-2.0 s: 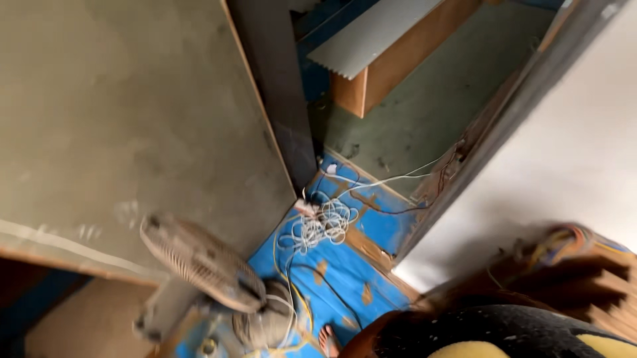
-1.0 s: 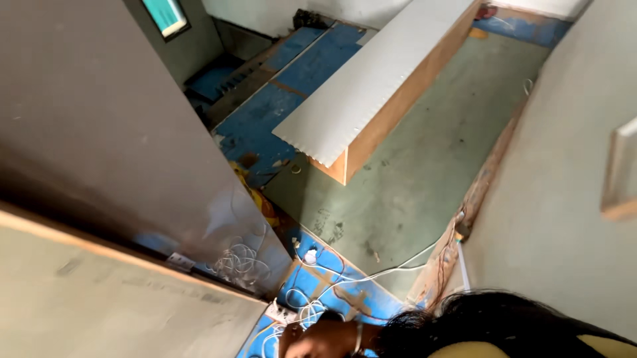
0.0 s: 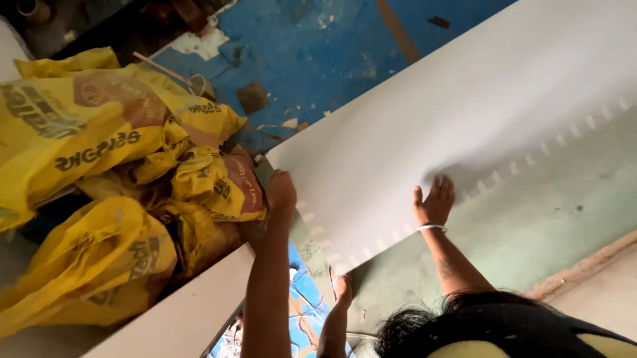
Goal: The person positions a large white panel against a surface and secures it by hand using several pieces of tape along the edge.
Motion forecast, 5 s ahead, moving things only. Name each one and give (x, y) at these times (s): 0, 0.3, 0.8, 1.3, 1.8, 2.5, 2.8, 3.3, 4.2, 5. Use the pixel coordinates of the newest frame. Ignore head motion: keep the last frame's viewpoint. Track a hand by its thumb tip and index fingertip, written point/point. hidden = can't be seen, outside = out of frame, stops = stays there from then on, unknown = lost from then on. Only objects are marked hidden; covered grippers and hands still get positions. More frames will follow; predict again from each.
left hand: (286, 179)/(287, 179) (285, 178)/(286, 181) (287, 173)/(288, 175) (289, 176)/(290, 178) (274, 184)/(278, 186) (290, 213)/(291, 209) (307, 189)/(293, 188) (299, 192)/(292, 199) (291, 206)/(293, 209) (304, 219)/(301, 215)
right hand: (416, 187)/(438, 175) (413, 182)/(438, 170) (413, 178)/(438, 166) (411, 179)/(437, 165) (407, 179)/(434, 164) (419, 178)/(445, 161) (411, 183)/(437, 167) (415, 183)/(440, 169) (419, 184)/(445, 171) (418, 185)/(444, 172)

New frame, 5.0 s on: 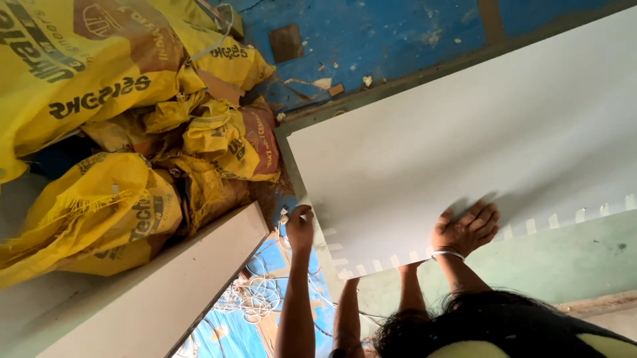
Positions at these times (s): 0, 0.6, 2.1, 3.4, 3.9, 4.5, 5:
masking tape strip: (322, 216) (322, 216) (322, 216) (320, 216) (319, 214) (298, 227) (294, 220)
left hand: (309, 214)/(307, 209) (320, 203)/(309, 207) (303, 219)/(301, 211) (325, 217)/(311, 217) (317, 217)/(316, 217) (302, 221)/(304, 223) (293, 231)/(289, 218)

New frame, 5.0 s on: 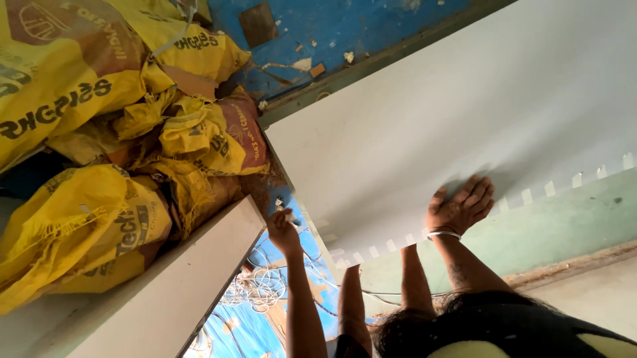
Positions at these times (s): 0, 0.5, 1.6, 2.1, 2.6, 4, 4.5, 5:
left hand: (289, 225)/(283, 213) (327, 226)/(306, 213) (329, 226)/(307, 216) (307, 225)/(305, 221) (320, 226)/(319, 227) (334, 242)/(314, 230) (337, 242)/(319, 233) (334, 250)/(336, 247)

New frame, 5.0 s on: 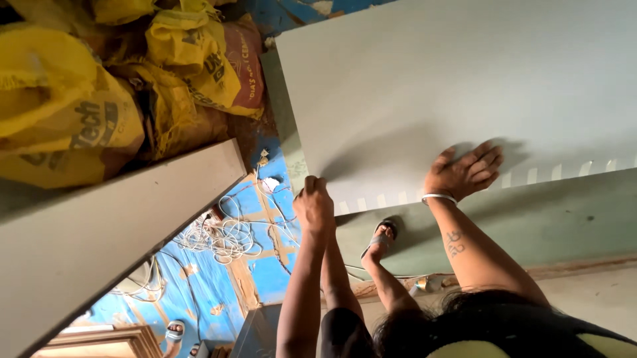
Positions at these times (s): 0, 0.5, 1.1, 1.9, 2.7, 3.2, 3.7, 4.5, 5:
masking tape strip: (317, 180) (298, 185) hidden hidden hidden hidden hidden hidden hidden
left hand: (320, 188)/(323, 185) (302, 178)/(299, 181) (312, 206)/(308, 196) (333, 211)/(324, 204) (326, 217)/(318, 213) (334, 210)/(331, 214) (310, 213)/(308, 215) (312, 225)/(310, 217) (327, 202)/(309, 191)

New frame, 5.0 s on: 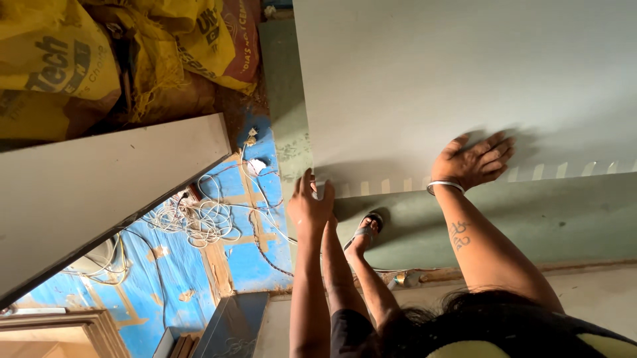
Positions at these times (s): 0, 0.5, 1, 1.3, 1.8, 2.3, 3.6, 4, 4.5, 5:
left hand: (326, 181)/(307, 169) (325, 179)/(314, 181) (334, 182)/(305, 163) (329, 180)/(309, 170) (327, 190)/(329, 179) (321, 181)/(319, 182) (319, 194)/(315, 186) (323, 187)/(323, 194) (320, 199)/(319, 184) (322, 198)/(322, 185)

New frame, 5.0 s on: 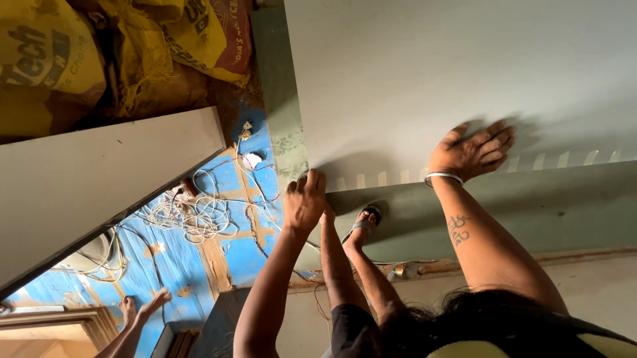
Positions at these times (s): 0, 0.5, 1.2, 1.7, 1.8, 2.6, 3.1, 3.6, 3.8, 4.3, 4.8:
masking tape strip: hidden (324, 186) (324, 186) (324, 186) (324, 186) (324, 186) (324, 186) (332, 191) (336, 199) (342, 200) (358, 229)
left hand: (318, 192)/(318, 179) (320, 198)/(317, 191) (335, 204)/(328, 210) (339, 183)/(336, 176) (338, 183)/(335, 177) (336, 176)/(333, 174) (326, 180)/(323, 178) (343, 191)/(341, 190) (345, 206)/(343, 204) (350, 202)/(344, 205) (373, 227)/(370, 227)

